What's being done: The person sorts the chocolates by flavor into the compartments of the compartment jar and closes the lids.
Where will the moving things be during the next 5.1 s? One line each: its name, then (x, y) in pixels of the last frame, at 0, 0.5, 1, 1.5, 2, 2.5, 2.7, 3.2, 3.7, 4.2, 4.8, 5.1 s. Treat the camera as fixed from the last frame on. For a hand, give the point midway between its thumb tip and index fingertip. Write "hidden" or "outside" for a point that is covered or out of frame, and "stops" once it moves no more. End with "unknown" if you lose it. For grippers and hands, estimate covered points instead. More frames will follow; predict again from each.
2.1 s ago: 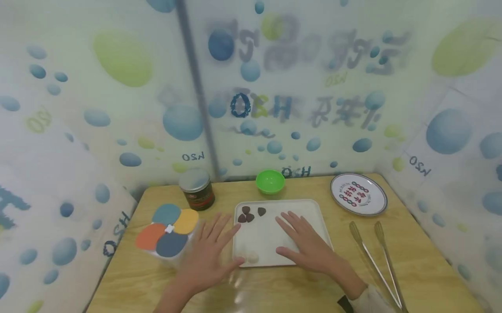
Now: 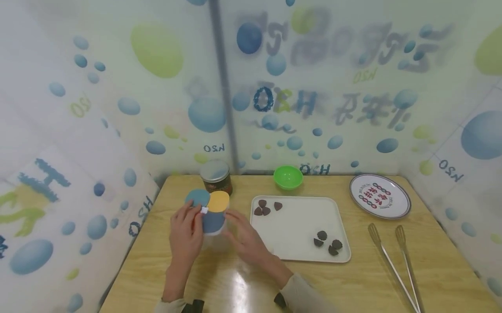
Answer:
metal tongs: (401, 267) (401, 267) (401, 267) (401, 267) (401, 267) (401, 267) (401, 267) (401, 267) (401, 267) (397, 264) (387, 248) (363, 249)
left hand: (196, 210) (199, 212) (196, 213) (205, 195) stops
right hand: (220, 224) (213, 215) (210, 210) (211, 210) (213, 213) (250, 215) (271, 218) (333, 227) (392, 240) (391, 265) (384, 248) (361, 248)

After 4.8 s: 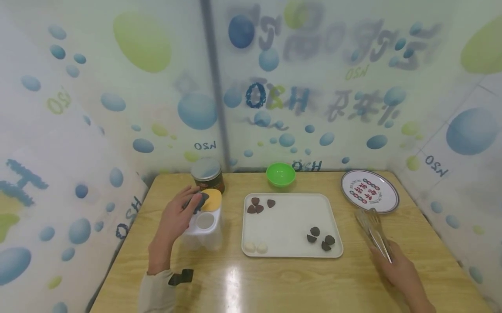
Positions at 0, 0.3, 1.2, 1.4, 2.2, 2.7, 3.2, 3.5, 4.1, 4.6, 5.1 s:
metal tongs: (382, 244) (359, 247) (339, 252) (335, 251) (293, 237) (249, 228) (239, 233) (240, 236) (271, 237) (305, 236) (330, 247)
dark chocolate piece: (311, 239) (311, 239) (311, 236) (310, 234) (268, 220) (220, 215) hidden hidden hidden hidden hidden
right hand: (375, 243) (353, 244) (332, 256) (332, 255) (290, 238) (245, 232) (235, 234) (239, 236) (273, 238) (308, 245) (334, 259)

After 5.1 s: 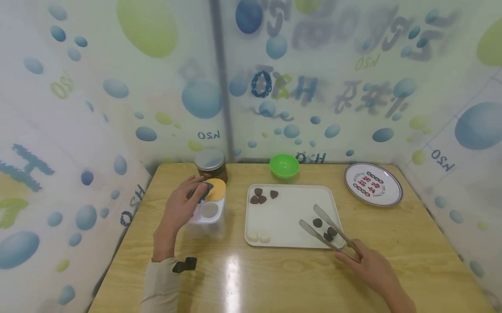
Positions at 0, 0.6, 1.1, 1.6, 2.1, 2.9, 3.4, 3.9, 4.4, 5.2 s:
metal tongs: (339, 241) (361, 257) (360, 257) (348, 248) (316, 231) (249, 217) (246, 221) (266, 225) (300, 229) (342, 242)
dark chocolate piece: (328, 237) (328, 237) (329, 237) (317, 227) (287, 210) (217, 203) hidden hidden hidden hidden
right hand: (336, 251) (360, 269) (360, 270) (346, 261) (316, 245) (253, 231) (249, 231) (262, 231) (298, 237) (340, 254)

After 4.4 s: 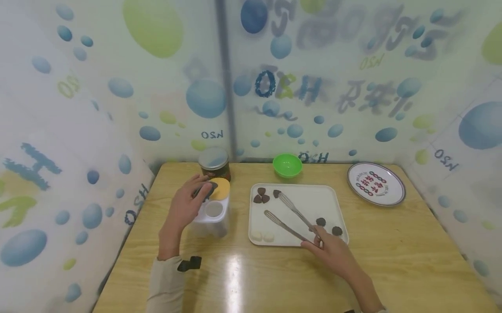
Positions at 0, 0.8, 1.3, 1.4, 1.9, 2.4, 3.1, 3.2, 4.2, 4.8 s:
metal tongs: (304, 229) (346, 242) (344, 241) (344, 242) (346, 243) (345, 244) (330, 237) (328, 240) (319, 245) (286, 227)
dark chocolate piece: (321, 222) (321, 222) (321, 222) (321, 222) (322, 222) (321, 221) (289, 233) (289, 233) (291, 226) (258, 209)
right hand: (301, 237) (344, 254) (340, 249) (340, 249) (343, 253) (342, 256) (329, 252) (325, 252) (319, 257) (286, 238)

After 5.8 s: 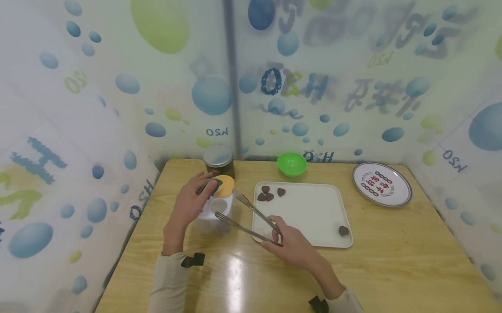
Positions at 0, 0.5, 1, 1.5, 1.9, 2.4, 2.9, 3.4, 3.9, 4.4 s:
metal tongs: (259, 226) (285, 230) (309, 238) (338, 242) (351, 245) (372, 253) (376, 256) (370, 256) (354, 249) (327, 239)
dark chocolate piece: (344, 230) (344, 230) (344, 230) (344, 230) (344, 230) (344, 229) (346, 231) (341, 229) (326, 223) (300, 216)
right hand: (260, 232) (283, 236) (308, 247) (336, 253) (351, 258) (370, 264) (376, 265) (369, 266) (352, 259) (326, 251)

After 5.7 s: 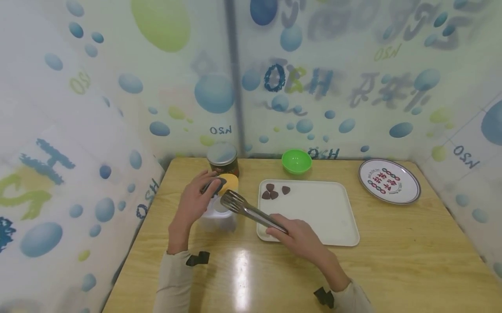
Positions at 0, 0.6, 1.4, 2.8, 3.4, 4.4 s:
metal tongs: (260, 217) (264, 219) (328, 224) (403, 256) (402, 256) (411, 259)
left hand: (216, 180) (216, 180) (215, 181) (216, 181) (219, 185) (294, 226)
right hand: (262, 228) (267, 228) (324, 232) (399, 262) (400, 249) (309, 224)

